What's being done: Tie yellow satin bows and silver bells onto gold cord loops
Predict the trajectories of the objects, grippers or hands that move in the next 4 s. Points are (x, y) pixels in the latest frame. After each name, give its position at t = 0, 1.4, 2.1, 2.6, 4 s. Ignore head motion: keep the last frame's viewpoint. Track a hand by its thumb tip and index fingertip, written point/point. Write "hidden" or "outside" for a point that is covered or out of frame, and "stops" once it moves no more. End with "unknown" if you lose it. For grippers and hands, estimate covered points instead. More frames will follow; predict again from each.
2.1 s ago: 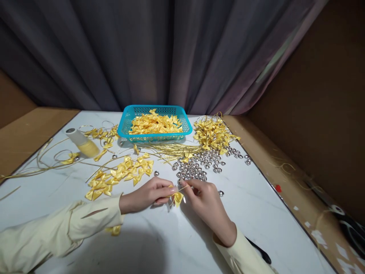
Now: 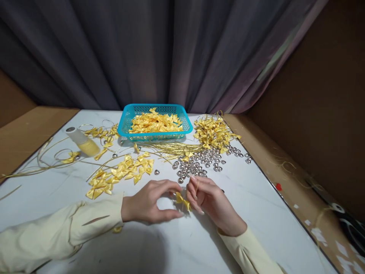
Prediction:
yellow satin bow: (182, 201) (182, 205) (186, 211) (184, 215) (178, 188)
left hand: (181, 214)/(182, 192) (181, 201)/(184, 207) (187, 207)/(181, 216) (187, 214)/(178, 220) (180, 184)/(176, 196)
right hand: (190, 176)/(196, 197) (189, 170)/(196, 188) (191, 172)/(200, 191) (183, 178)/(191, 198) (179, 191)/(187, 198)

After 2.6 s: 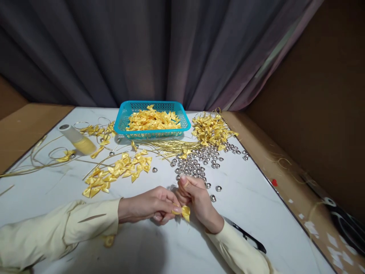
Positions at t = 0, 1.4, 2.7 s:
yellow satin bow: (182, 212) (176, 185) (173, 180)
left hand: (185, 210)/(176, 216) (177, 181)/(174, 193) (174, 175)/(169, 188)
right hand: (180, 175)/(189, 195) (177, 188)/(185, 195) (224, 216)/(221, 244)

